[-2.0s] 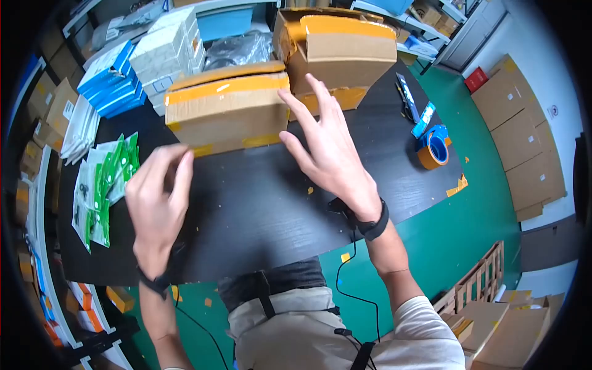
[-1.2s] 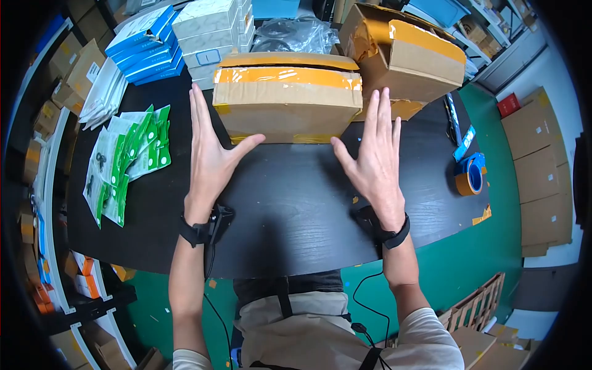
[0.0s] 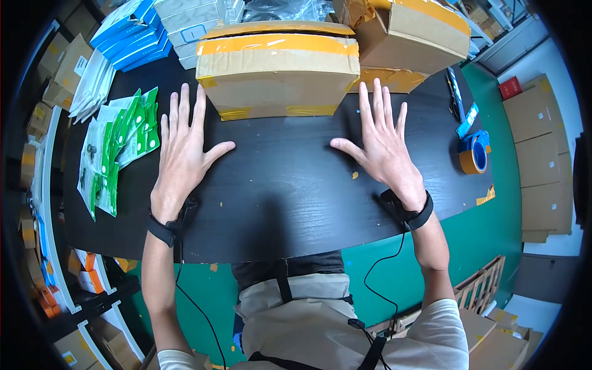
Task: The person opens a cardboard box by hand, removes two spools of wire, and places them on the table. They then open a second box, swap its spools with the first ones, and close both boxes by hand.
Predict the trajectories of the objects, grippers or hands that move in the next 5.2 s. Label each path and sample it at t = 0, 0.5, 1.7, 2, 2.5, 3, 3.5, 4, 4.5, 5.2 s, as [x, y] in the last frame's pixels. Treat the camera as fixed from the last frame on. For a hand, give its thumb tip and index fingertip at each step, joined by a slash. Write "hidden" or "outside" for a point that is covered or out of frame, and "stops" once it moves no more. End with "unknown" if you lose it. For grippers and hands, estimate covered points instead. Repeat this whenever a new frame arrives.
narrow cardboard box with orange tape: [278, 71] [278, 71] [278, 71] [278, 71] [285, 69] [283, 130] [284, 127] [286, 160] [288, 170] [300, 165]
left hand: [227, 140]/[199, 88] [233, 141]/[209, 94] [222, 135]/[202, 96] [195, 93]/[182, 69] [195, 70]/[208, 66] [215, 158]/[207, 128] [233, 188]/[218, 107] [236, 242]/[221, 162] [242, 244]/[226, 162] [268, 223]/[256, 184]
right hand: [335, 138]/[365, 85] [333, 141]/[351, 103] [349, 126]/[355, 99] [364, 100]/[368, 76] [349, 82]/[373, 36] [380, 161]/[371, 129] [344, 169]/[341, 103] [347, 158]/[358, 99] [324, 167]/[351, 98] [401, 153]/[370, 96]

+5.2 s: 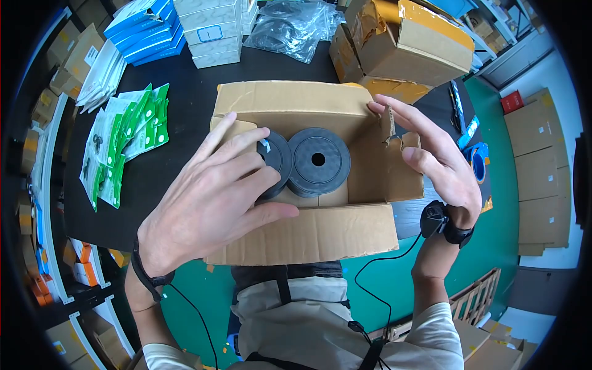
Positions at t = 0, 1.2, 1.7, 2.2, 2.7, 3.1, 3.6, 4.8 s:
narrow cardboard box with orange tape: [310, 166] [298, 167] [294, 168] [290, 166] [291, 172] [288, 180] [287, 187] [300, 168]
larger wire spool with black ends and sticker scrap: [275, 162] [275, 162] [275, 162] [249, 165] [253, 166] [259, 168] [271, 140] [494, 61]
smaller wire spool with black ends: [318, 162] [318, 162] [318, 162] [318, 162] [307, 148] [314, 150] [325, 176] [440, 130]
left hand: [278, 220]/[268, 181] [227, 161]/[214, 133] [216, 157]/[221, 109] [216, 157]/[220, 109] [215, 156]/[218, 108] [213, 157]/[210, 110] [215, 152]/[207, 102] [216, 149]/[215, 108]
right hand: [405, 158]/[378, 105] [383, 165]/[377, 136] [333, 200]/[313, 162] [294, 197]/[262, 161] [298, 196]/[265, 161] [309, 192]/[273, 163] [347, 168]/[308, 116] [503, 134]/[481, 92]

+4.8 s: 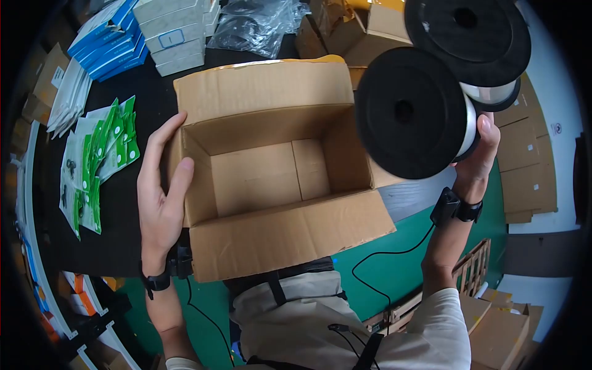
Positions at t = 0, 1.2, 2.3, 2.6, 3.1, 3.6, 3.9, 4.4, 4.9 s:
larger wire spool with black ends and sticker scrap: [469, 42] [412, 120] [409, 116] [405, 116] [399, 106] [398, 100] stops
smaller wire spool with black ends: [416, 113] [402, 154] [407, 151] [406, 153] [404, 151] [403, 141] [406, 139] stops
right hand: [484, 113]/[456, 73] [427, 142]/[416, 143] [425, 136]/[433, 116] [420, 140]/[427, 113] [416, 132]/[418, 123] [414, 119]/[421, 105] [414, 117]/[415, 98] [416, 112]/[419, 101] [410, 107]/[414, 97]

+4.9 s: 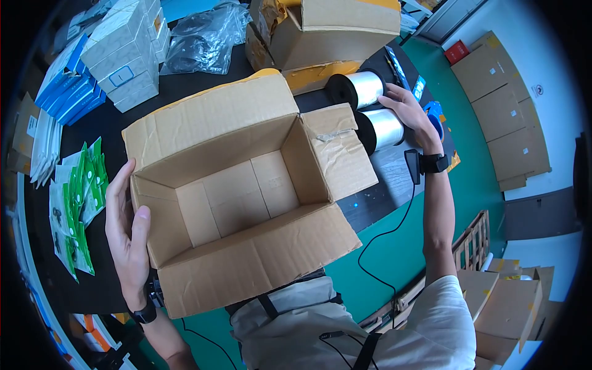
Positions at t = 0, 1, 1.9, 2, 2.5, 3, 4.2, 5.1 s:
narrow cardboard box with orange tape: [232, 189] [231, 190] [231, 198] [232, 199] [226, 224] [227, 211] [224, 200] [223, 198]
larger wire spool with black ends and sticker scrap: [360, 90] [357, 91] [448, 39] [324, 58] [147, 197] [183, 196] [202, 208] [202, 206]
smaller wire spool with black ends: [381, 129] [380, 131] [457, 138] [393, 176] [237, 178] [260, 152] [260, 184] [261, 181]
right hand: [375, 98]/[380, 85] [373, 102]/[386, 88] [494, 106]/[512, 54] [447, 111]/[458, 4] [234, 193]/[175, 194] [264, 190]/[207, 196] [313, 145]/[305, 110] [267, 235]/[272, 195]

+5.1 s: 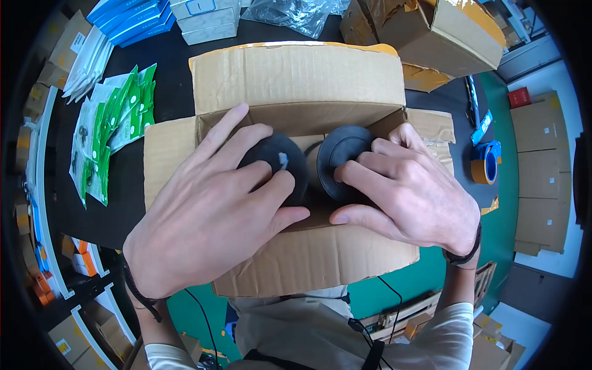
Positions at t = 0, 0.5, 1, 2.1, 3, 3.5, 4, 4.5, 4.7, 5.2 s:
narrow cardboard box with orange tape: [301, 168] [301, 168] [300, 172] [311, 177] [478, 163] [485, 131] [478, 100] [478, 76] stops
larger wire spool with black ends and sticker scrap: [273, 171] [260, 166] [256, 167] hidden hidden hidden hidden hidden hidden hidden
wide worn cardboard box with torn flap: [444, 35] [444, 35] [444, 35] [444, 35] [444, 35] [444, 35] [444, 35] [444, 35] [441, 21] [404, 56]
left hand: [282, 221]/[268, 196] [266, 223]/[256, 192] [167, 227]/[141, 167] [211, 200]/[181, 113] [240, 175]/[250, 136] [228, 177]/[238, 152] [231, 182]/[245, 164] [317, 137]/[326, 81] [391, 66]/[370, 1] [303, 154]/[269, 54]
right hand: [338, 224]/[353, 183] [347, 216]/[356, 184] [472, 180]/[463, 129] [383, 240]/[390, 136] [483, 202]/[499, 189] [488, 147]/[497, 144] [484, 91]/[490, 89] [506, 62]/[501, 52] [494, 54]/[481, 45] [492, 135]/[483, 99]

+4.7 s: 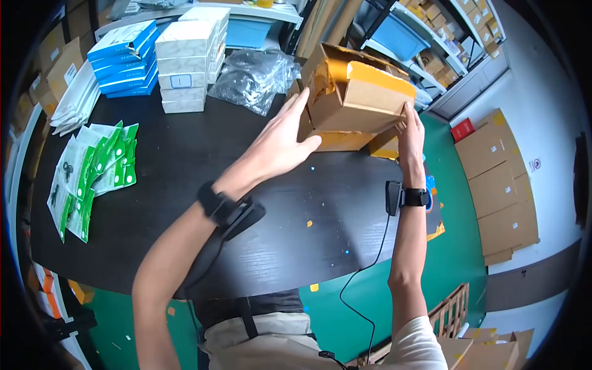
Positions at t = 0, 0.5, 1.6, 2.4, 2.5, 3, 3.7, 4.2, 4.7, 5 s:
wide worn cardboard box with torn flap: [358, 92] [311, 135] [230, 226] [226, 233] [226, 231] [229, 219] [224, 222] stops
left hand: [315, 137]/[303, 89] [256, 197]/[236, 137] [195, 278]/[168, 217] [208, 296]/[183, 211] [213, 298]/[200, 216] [218, 301]/[235, 241] [157, 259]/[134, 251] [157, 233]/[149, 209] [198, 222]/[199, 192] [200, 229]/[205, 190]
right hand: [407, 105]/[399, 100] [382, 168]/[380, 146] [297, 273]/[299, 209] [286, 245]/[277, 194] [278, 229]/[271, 181] [246, 185]/[255, 147] [321, 181]/[311, 158] [322, 176]/[310, 157] [267, 225]/[251, 186] [257, 228]/[243, 186]

